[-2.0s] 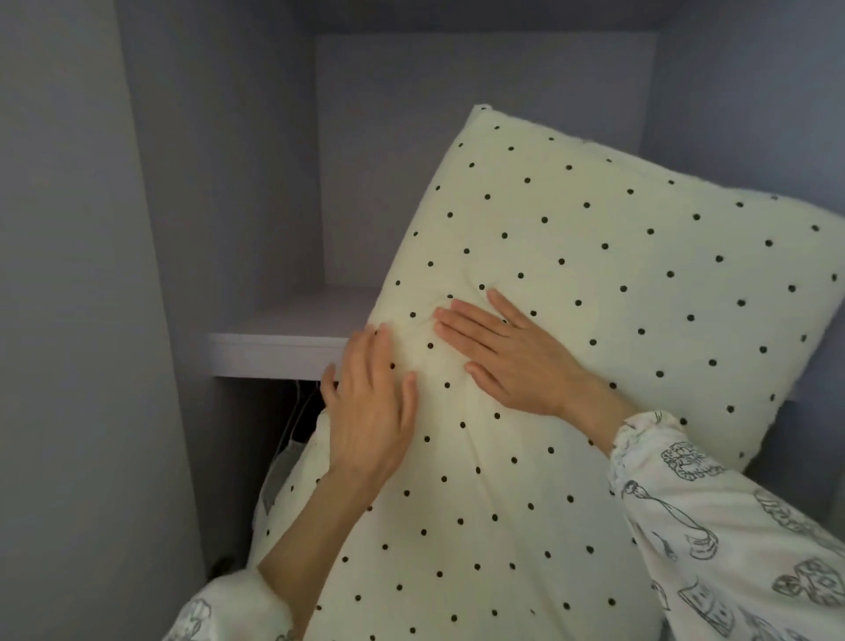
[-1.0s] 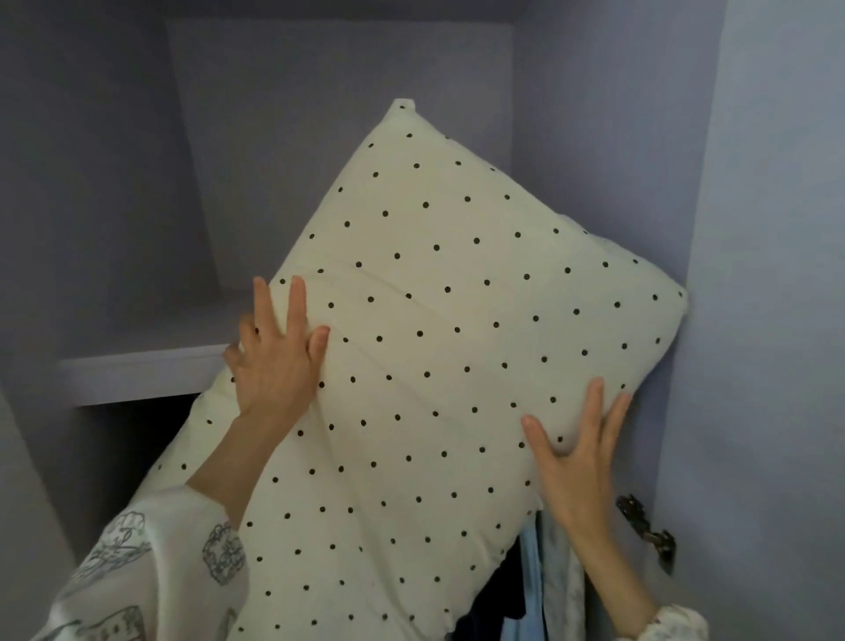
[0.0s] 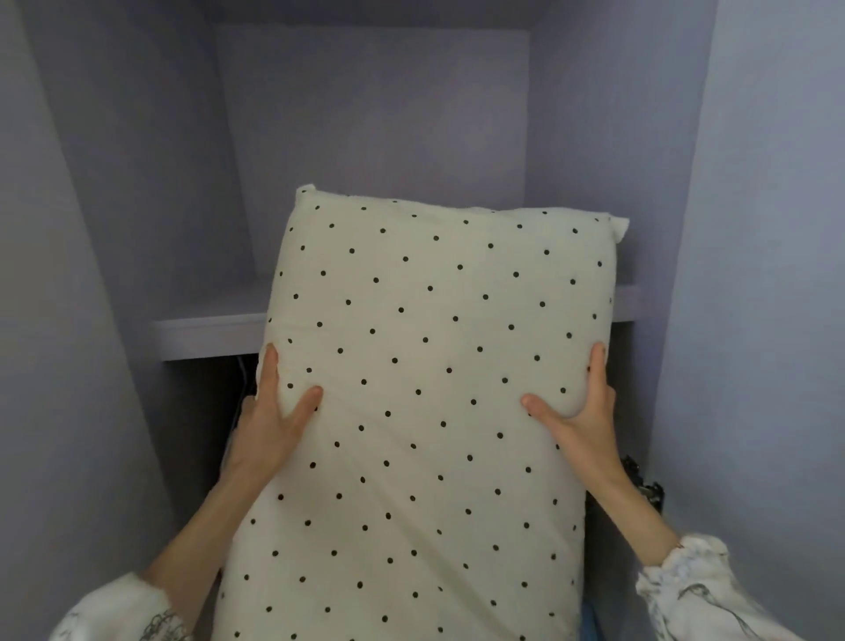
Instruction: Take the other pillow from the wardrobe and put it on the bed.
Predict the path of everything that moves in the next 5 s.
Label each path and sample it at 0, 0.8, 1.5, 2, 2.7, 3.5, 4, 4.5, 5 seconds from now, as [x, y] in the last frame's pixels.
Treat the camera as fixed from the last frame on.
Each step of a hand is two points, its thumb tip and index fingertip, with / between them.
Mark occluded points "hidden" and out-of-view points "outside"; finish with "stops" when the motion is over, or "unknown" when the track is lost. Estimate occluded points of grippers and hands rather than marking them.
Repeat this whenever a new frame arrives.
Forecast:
cream polka-dot pillow: [422, 463] outside hidden hidden hidden hidden hidden hidden hidden
right hand: [519, 397]/[598, 338] outside/[592, 499] unknown

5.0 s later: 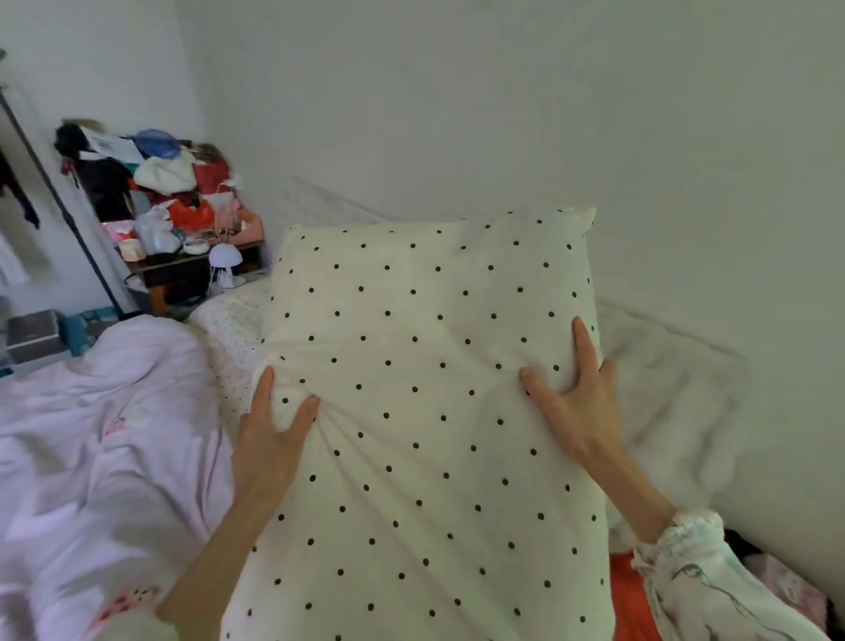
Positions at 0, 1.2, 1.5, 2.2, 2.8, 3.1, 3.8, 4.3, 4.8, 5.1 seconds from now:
cream polka-dot pillow: [429, 449] [408, 426] [405, 436] [412, 434] [416, 433] [421, 430] [435, 432] [430, 439] stops
left hand: [311, 393]/[268, 364] [341, 420]/[313, 422] [373, 463]/[341, 456] [421, 540]/[381, 569] [412, 617]/[404, 607] [417, 615]/[410, 598] [429, 606]/[439, 604] [463, 636]/[455, 624] [452, 539]/[404, 550] [456, 547]/[408, 547]
right hand: [521, 367]/[582, 314] [415, 361]/[419, 342] [439, 405]/[442, 391] [511, 456]/[511, 450] [551, 478]/[539, 473] [550, 479]/[541, 471] [549, 465]/[560, 469] [571, 496]/[574, 504] [506, 447]/[511, 447] [512, 453]/[519, 450]

